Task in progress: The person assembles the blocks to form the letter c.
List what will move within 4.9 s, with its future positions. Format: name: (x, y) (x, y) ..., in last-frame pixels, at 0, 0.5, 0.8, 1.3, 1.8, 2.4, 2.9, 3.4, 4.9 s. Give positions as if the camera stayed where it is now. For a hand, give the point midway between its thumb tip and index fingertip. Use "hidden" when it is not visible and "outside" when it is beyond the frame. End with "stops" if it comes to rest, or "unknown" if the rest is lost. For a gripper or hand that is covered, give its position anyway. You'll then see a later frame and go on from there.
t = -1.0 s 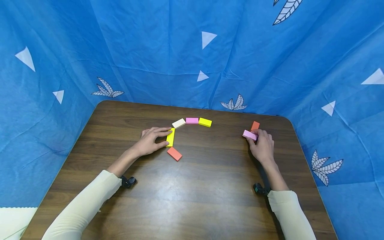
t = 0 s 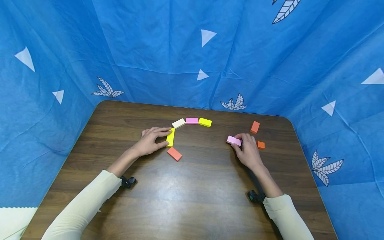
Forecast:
light pink rectangular block: (234, 141) (228, 144) (224, 146) (217, 148) (208, 151) (201, 154) (194, 157) (190, 160) (189, 160)
right hand: (235, 142) (229, 145) (225, 147) (216, 149) (208, 152) (200, 156) (192, 159) (189, 162) (230, 138)

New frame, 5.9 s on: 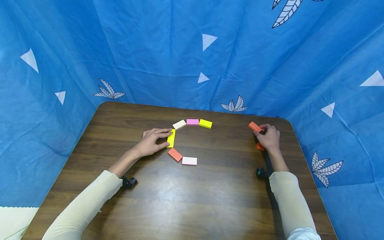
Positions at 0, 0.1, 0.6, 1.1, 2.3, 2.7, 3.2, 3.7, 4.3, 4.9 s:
coral rectangular block: (255, 127) (255, 127) (253, 129) (247, 133) (231, 145) (226, 148) (220, 153) (212, 157) (206, 159) (205, 159)
right hand: (260, 131) (260, 131) (258, 132) (252, 135) (234, 145) (229, 149) (222, 153) (215, 157) (209, 159) (207, 160)

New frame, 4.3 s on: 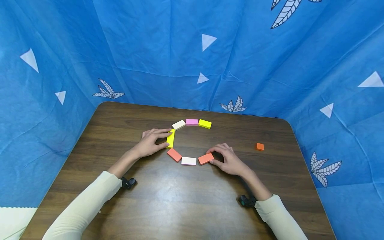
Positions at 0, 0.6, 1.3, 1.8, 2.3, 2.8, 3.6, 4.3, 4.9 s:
small orange square block: (260, 147) (260, 147) (260, 147) (260, 147) (259, 147) (260, 146) (247, 149) (233, 152) (223, 154)
right hand: (208, 159) (206, 159) (221, 151) (250, 146) (261, 147) (262, 147) (249, 149) (234, 153) (224, 155)

